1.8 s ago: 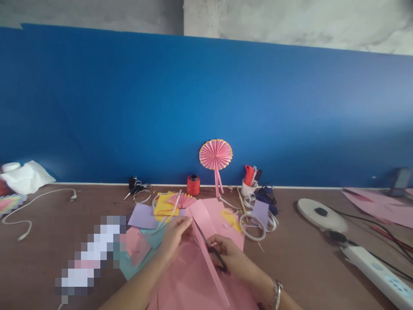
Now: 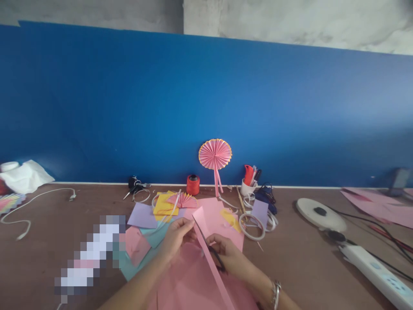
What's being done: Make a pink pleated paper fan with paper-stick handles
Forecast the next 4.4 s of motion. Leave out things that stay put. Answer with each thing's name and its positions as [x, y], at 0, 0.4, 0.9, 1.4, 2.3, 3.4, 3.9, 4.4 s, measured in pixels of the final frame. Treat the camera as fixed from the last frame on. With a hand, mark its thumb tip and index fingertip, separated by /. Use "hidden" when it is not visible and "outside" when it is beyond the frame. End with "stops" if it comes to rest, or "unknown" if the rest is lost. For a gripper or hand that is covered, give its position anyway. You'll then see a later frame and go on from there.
black-handled scissors: [212, 251] [218, 248] [221, 234] [214, 241] [227, 240] stops
pink paper stick: [212, 266] [211, 268] [214, 259] [202, 230] [218, 195] [207, 206] stops
folded pink pleated paper: [185, 200] [185, 200] [185, 200] [185, 200] [186, 201] [192, 200] [191, 201] [194, 202]
pink paper offcut: [201, 221] [209, 245] stops
left hand: [196, 220]/[192, 229] [197, 222]/[192, 230] [196, 223]/[191, 226] [189, 216]/[192, 223] [174, 205]/[179, 202] [187, 204]/[195, 199] [185, 205]/[195, 197] [190, 206]/[198, 201]
right hand: [206, 259]/[205, 250] [209, 245]/[211, 239] [228, 241]/[224, 233] [205, 227]/[203, 234] [220, 197]/[220, 206] [215, 203]/[214, 212] [210, 204]/[210, 210] [210, 206]/[213, 212]

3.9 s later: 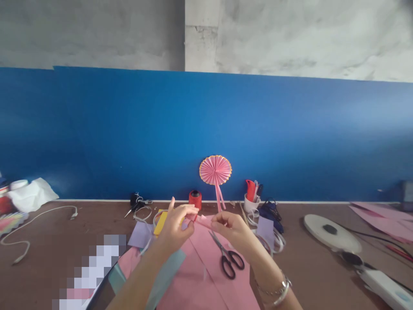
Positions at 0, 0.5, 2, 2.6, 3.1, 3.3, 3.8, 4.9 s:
pink paper stick: [208, 224] [208, 226] [210, 226] [211, 225] [216, 238] [216, 244] [216, 262] [211, 259]
folded pink pleated paper: [194, 219] [196, 220] [201, 223] [203, 227] [202, 222] [198, 222] [195, 223] [195, 226]
left hand: [187, 223]/[197, 214] [193, 224]/[200, 218] [199, 226]/[203, 224] [204, 229]/[205, 228] [204, 226]/[202, 211] [199, 220]/[196, 207] [190, 210]/[192, 204] [192, 212]/[195, 204]
right hand: [212, 222]/[213, 228] [212, 224]/[216, 231] [208, 223]/[218, 233] [207, 226]/[218, 237] [205, 219]/[212, 232] [200, 222]/[208, 235] [202, 234]/[203, 238] [202, 236]/[203, 240]

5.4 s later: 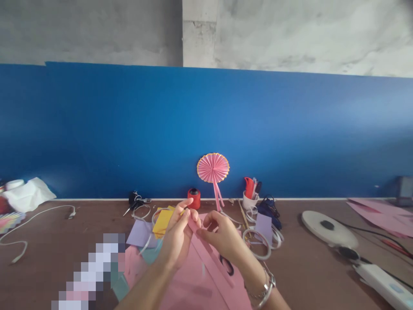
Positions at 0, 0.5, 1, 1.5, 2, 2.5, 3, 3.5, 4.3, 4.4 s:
pink paper stick: [212, 257] [200, 230] [214, 239] [217, 240] [212, 234] [212, 226] [203, 204] [189, 258] [187, 270] [186, 270]
folded pink pleated paper: [194, 224] [184, 216] [196, 216] [196, 217] [200, 221] [200, 218] [197, 211] [191, 217] [181, 217] [181, 217]
left hand: [190, 210]/[191, 202] [173, 200]/[175, 193] [201, 220]/[197, 200] [200, 215]/[206, 223] [197, 212]/[200, 219] [194, 209]/[195, 215] [189, 204]/[195, 205] [189, 205]/[194, 204] [184, 208]/[184, 214] [185, 206]/[185, 214]
right hand: [202, 231]/[204, 229] [198, 244]/[195, 218] [200, 226]/[199, 225] [203, 224]/[207, 230] [207, 231]/[210, 234] [210, 225]/[207, 227] [203, 225]/[205, 201] [202, 232]/[192, 214] [251, 249]/[249, 244] [252, 249]/[249, 244]

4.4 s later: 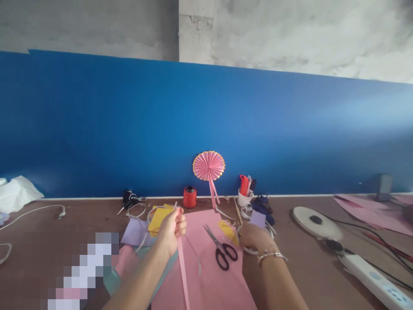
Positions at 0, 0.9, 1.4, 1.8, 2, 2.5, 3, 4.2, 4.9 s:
pink paper stick: [183, 267] [173, 273] hidden hidden hidden [161, 268] [168, 258] hidden [178, 268]
folded pink pleated paper: [177, 215] [184, 214] [192, 223] [191, 225] [188, 219] [177, 209] [174, 210] [170, 225] [181, 214]
white tape roll: [249, 239] [209, 205] [204, 210] [204, 208] [202, 206] [203, 213] [203, 210] [214, 208] hidden
left hand: [182, 204]/[181, 212] [197, 212]/[195, 216] [200, 222]/[200, 209] [200, 221]/[201, 216] [197, 216]/[197, 220] [187, 209]/[185, 212] [186, 209]/[180, 207] [176, 216]/[175, 222] [198, 215]/[192, 206]
right hand: [246, 244]/[244, 240] [214, 208]/[213, 214] [205, 217]/[200, 202] [205, 221]/[198, 203] [203, 220]/[197, 205] [207, 218]/[203, 221] [209, 216]/[206, 223] [222, 207]/[220, 218] [206, 219]/[205, 224]

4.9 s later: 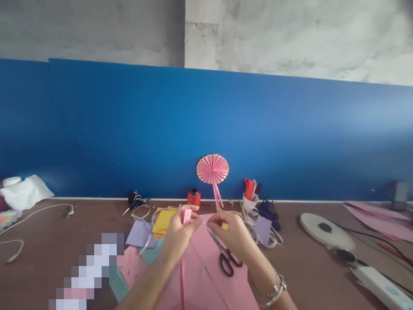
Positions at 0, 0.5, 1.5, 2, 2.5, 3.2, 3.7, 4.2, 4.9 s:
pink paper stick: [183, 271] [180, 253] [202, 250] [203, 251] [202, 254] stops
folded pink pleated paper: [187, 217] [176, 213] [195, 220] [194, 218] [195, 220] stops
left hand: [203, 218]/[197, 209] [179, 197]/[186, 204] [190, 210]/[202, 215] [198, 211]/[202, 219] [192, 210]/[199, 219] stops
right hand: [211, 223]/[210, 228] [223, 217]/[224, 222] [201, 219]/[205, 232] [200, 218]/[203, 233] [199, 226]/[196, 223] [202, 229]/[203, 215] [200, 230]/[202, 221] stops

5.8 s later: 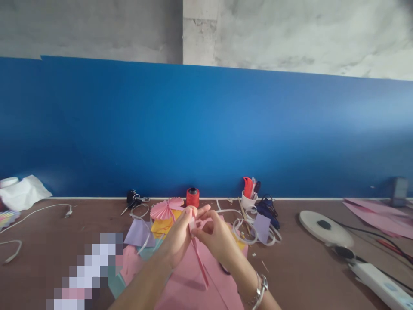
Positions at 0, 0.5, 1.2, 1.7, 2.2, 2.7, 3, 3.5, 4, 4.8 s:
pink paper stick: [199, 257] [192, 254] [200, 223] [204, 228] [208, 229] [221, 224] [209, 219] [209, 214] [205, 219] [206, 221]
folded pink pleated paper: [192, 221] [183, 220] [189, 219] [195, 222] [189, 246] [186, 259] stops
left hand: [191, 206]/[194, 218] [181, 200]/[186, 210] [202, 218]/[193, 228] [200, 215]/[204, 230] [190, 212]/[199, 229] [184, 236]/[186, 241] [198, 222]/[198, 209] [198, 218]/[198, 211] [203, 223]/[204, 218] [204, 228]/[206, 226]
right hand: [197, 231]/[203, 224] [200, 226]/[198, 222] [195, 226]/[207, 231] [204, 227]/[210, 235] [208, 228]/[207, 234] [211, 221]/[207, 225] [207, 218]/[200, 218] [215, 209]/[214, 207] [206, 220]/[202, 224] [207, 223]/[206, 228]

